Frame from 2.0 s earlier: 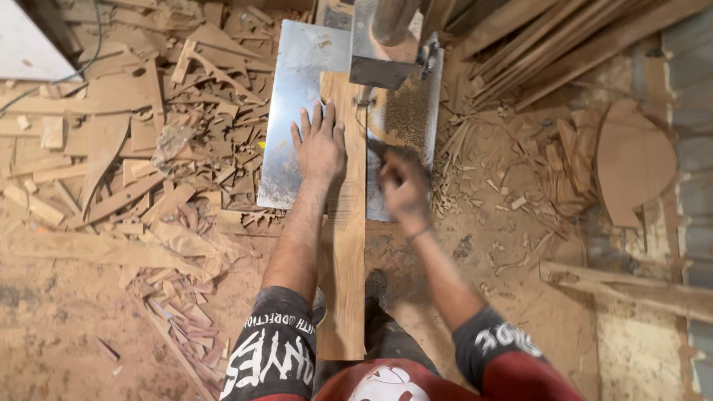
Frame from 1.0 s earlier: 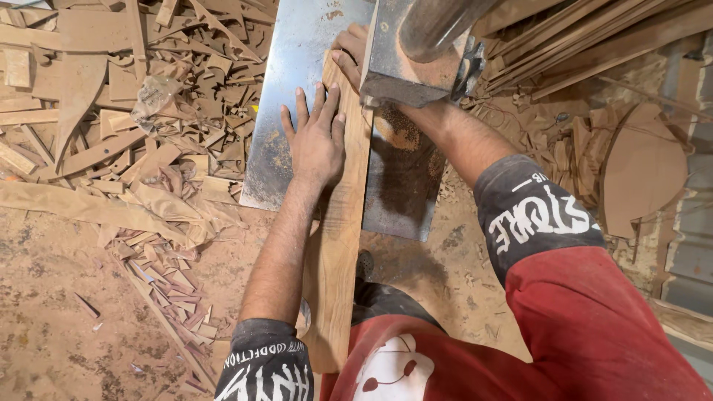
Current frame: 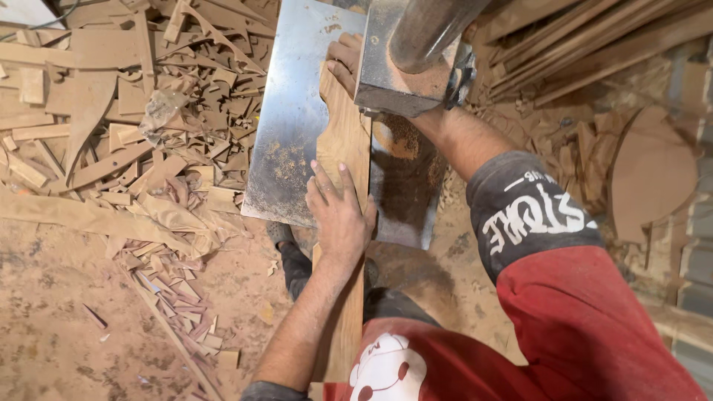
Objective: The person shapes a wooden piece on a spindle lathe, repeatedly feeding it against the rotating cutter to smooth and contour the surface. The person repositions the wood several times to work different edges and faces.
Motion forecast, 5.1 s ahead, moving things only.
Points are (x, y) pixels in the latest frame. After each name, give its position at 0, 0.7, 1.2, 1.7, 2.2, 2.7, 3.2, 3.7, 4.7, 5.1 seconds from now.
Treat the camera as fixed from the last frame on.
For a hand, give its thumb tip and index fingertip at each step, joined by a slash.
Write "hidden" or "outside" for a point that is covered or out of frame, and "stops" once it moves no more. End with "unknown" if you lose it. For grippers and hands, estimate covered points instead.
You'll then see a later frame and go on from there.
long contoured wooden plank: (344, 195) (331, 200) (310, 190) (298, 182) (296, 174) (296, 167) (293, 165) (285, 150) (280, 193) (318, 241)
small rectangular wooden offcut: hidden hidden hidden hidden hidden hidden hidden hidden (416, 107) (451, 136)
left hand: (369, 201)/(338, 165) (360, 197)/(332, 158) (346, 196)/(324, 153) (334, 190)/(319, 143) (333, 186)/(319, 137) (333, 180)/(320, 132) (331, 177)/(319, 128) (324, 161)/(313, 110) (316, 198)/(298, 152) (341, 215)/(300, 186)
right hand: (329, 64)/(333, 62) (326, 57)/(331, 56) (336, 51)/(331, 47) (344, 46)/(337, 40) (350, 43)/(343, 36) (350, 36)/(342, 29) (352, 35)/(343, 29) (354, 26)/outside (409, 146)/(409, 133) (389, 332)/(408, 308)

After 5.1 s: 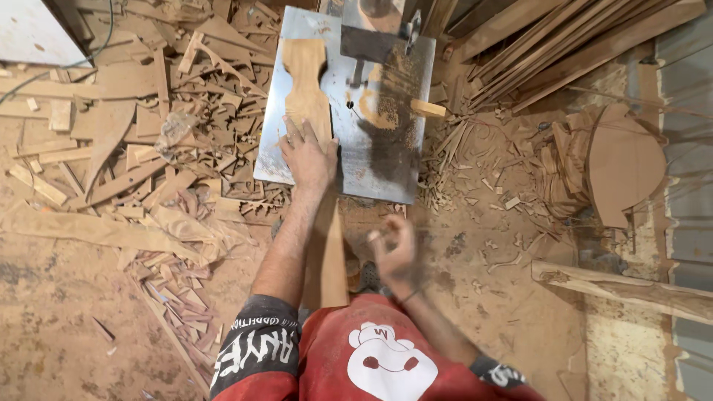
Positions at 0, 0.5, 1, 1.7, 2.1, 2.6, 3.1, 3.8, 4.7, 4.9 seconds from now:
long contoured wooden plank: (319, 165) (324, 140) (329, 100) (330, 97) (332, 97) (336, 94) (337, 88) (343, 98) (340, 91) (338, 90)
left hand: (335, 142)/(304, 119) (313, 97)/(302, 75) (319, 72)/(318, 54) (317, 70)/(313, 50) (318, 72)/(313, 53) (320, 70)/(315, 54) (322, 63)/(317, 47) (328, 68)/(322, 46) (325, 62)/(321, 42) (325, 62)/(322, 42)
right hand: (377, 230)/(392, 213) (362, 208)/(382, 186) (353, 184)/(376, 137) (365, 176)/(383, 126) (368, 173)/(386, 122) (376, 168)/(391, 116) (382, 162)/(395, 114) (383, 166)/(398, 117) (380, 160)/(395, 116) (378, 160)/(394, 116)

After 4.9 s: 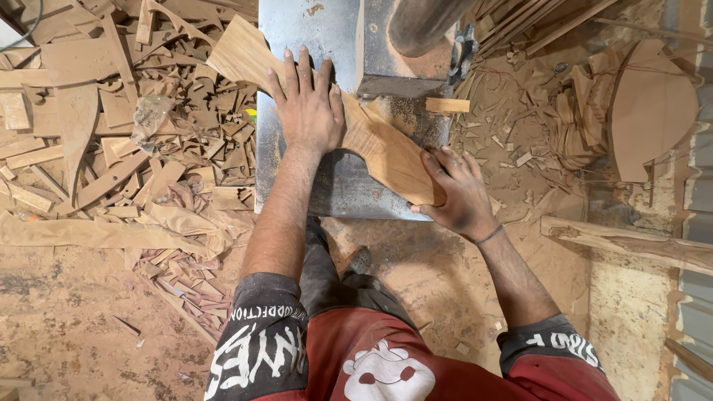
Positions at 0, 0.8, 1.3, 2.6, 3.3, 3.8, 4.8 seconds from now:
long contoured wooden plank: (353, 127) (355, 129) (353, 127) (346, 121) (343, 118) (342, 119) (342, 108)
left hand: (332, 90)/(323, 59) (339, 82)/(335, 52) (340, 75)/(336, 43) (343, 63)/(342, 32) (348, 56)/(349, 26) (351, 56)/(355, 23) (353, 48)/(369, 9)
right hand: (411, 214)/(428, 156) (392, 219)/(416, 169) (388, 217)/(411, 167) (366, 215)/(396, 165) (348, 214)/(385, 170) (334, 211)/(377, 171) (325, 202)/(371, 166)

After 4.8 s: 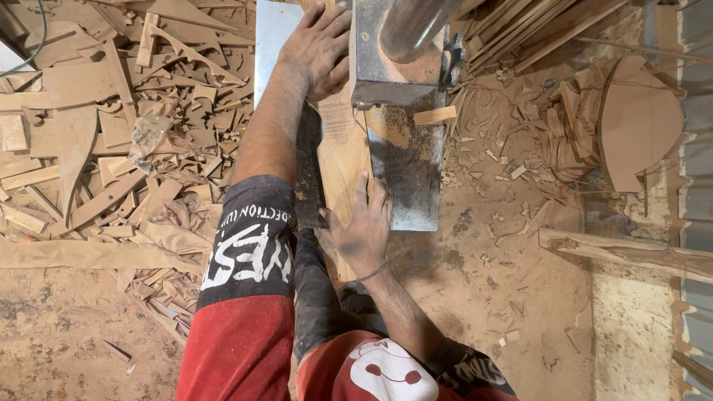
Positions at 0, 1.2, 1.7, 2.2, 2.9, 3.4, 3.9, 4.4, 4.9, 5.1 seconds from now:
long contoured wooden plank: (338, 117) (323, 117) (327, 112) (340, 117) (337, 115) (335, 102) (335, 94) (335, 90) stops
left hand: (347, 60)/(362, 24) (325, 87)/(324, 62) (360, 178)/(316, 135) (378, 183)/(327, 151) (369, 195)/(330, 158) (360, 191)/(324, 151) (348, 190)/(317, 143) (337, 188)/(315, 136) (331, 186)/(314, 132) (330, 184)/(313, 130)
right hand: (321, 210)/(367, 174) (301, 223)/(349, 184) (410, 147)/(408, 136) (300, 67)/(306, 9) (297, 61)/(303, 17) (301, 52)/(312, 16) (314, 52)/(326, 20) (319, 49)/(332, 17) (321, 45)/(334, 13) (322, 44)/(335, 11)

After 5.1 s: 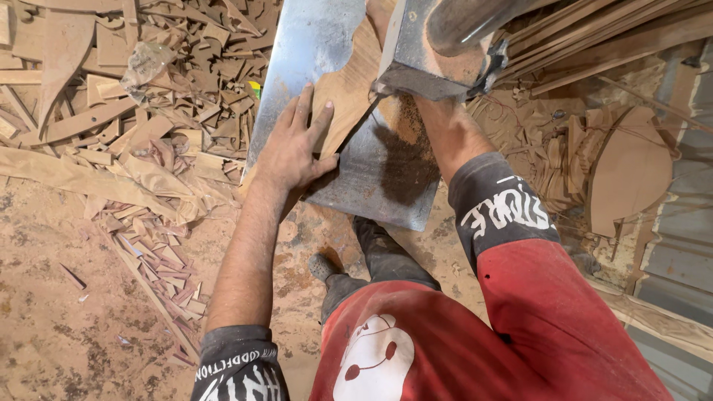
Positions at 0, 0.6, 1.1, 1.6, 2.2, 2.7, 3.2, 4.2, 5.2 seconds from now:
long contoured wooden plank: (364, 65) (363, 63) (361, 63) (362, 62) (324, 120) (287, 61) (276, 28) (267, 20) (258, 48)
left hand: (333, 162)/(329, 102) (336, 159)/(331, 101) (334, 161)/(330, 102) (344, 173)/(325, 119) (328, 191)/(309, 157) (330, 90)/(319, 69) (323, 49)/(319, 37) (321, 45)/(314, 34) (349, 85)/(346, 80)
right hand: (361, 14)/outside (366, 7)/outside outside (463, 75)/(472, 44) (316, 272)/(364, 227) (346, 222)/(399, 185) (354, 185)/(404, 141) (362, 180)/(408, 131) (369, 181)/(411, 130)

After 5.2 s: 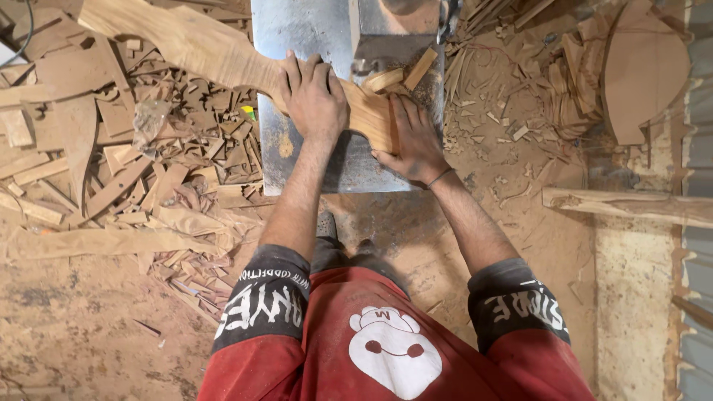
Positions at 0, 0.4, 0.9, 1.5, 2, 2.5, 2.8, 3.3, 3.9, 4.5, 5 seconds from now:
long contoured wooden plank: (245, 67) (257, 71) (256, 69) (268, 55) (281, 46) (271, 34) (274, 34) (280, 30) (287, 24) (283, 6) (288, 10)
left hand: (331, 73)/(327, 69) (334, 75)/(330, 70) (333, 71)/(329, 66) (334, 63)/(331, 59) (338, 58)/(336, 55) (335, 54)/(333, 53) (335, 52)/(333, 51) (337, 48)/(336, 46) (340, 44)/(338, 40) (342, 38)/(339, 36) (341, 38)/(338, 34)
right hand: (375, 153)/(398, 94) (378, 153)/(398, 97) (374, 150)/(397, 94) (363, 152)/(394, 105) (352, 153)/(388, 108) (352, 150)/(388, 104) (352, 149)/(388, 103) (346, 146)/(383, 104) (339, 142)/(379, 102) (338, 139)/(379, 101) (334, 136)/(376, 99)

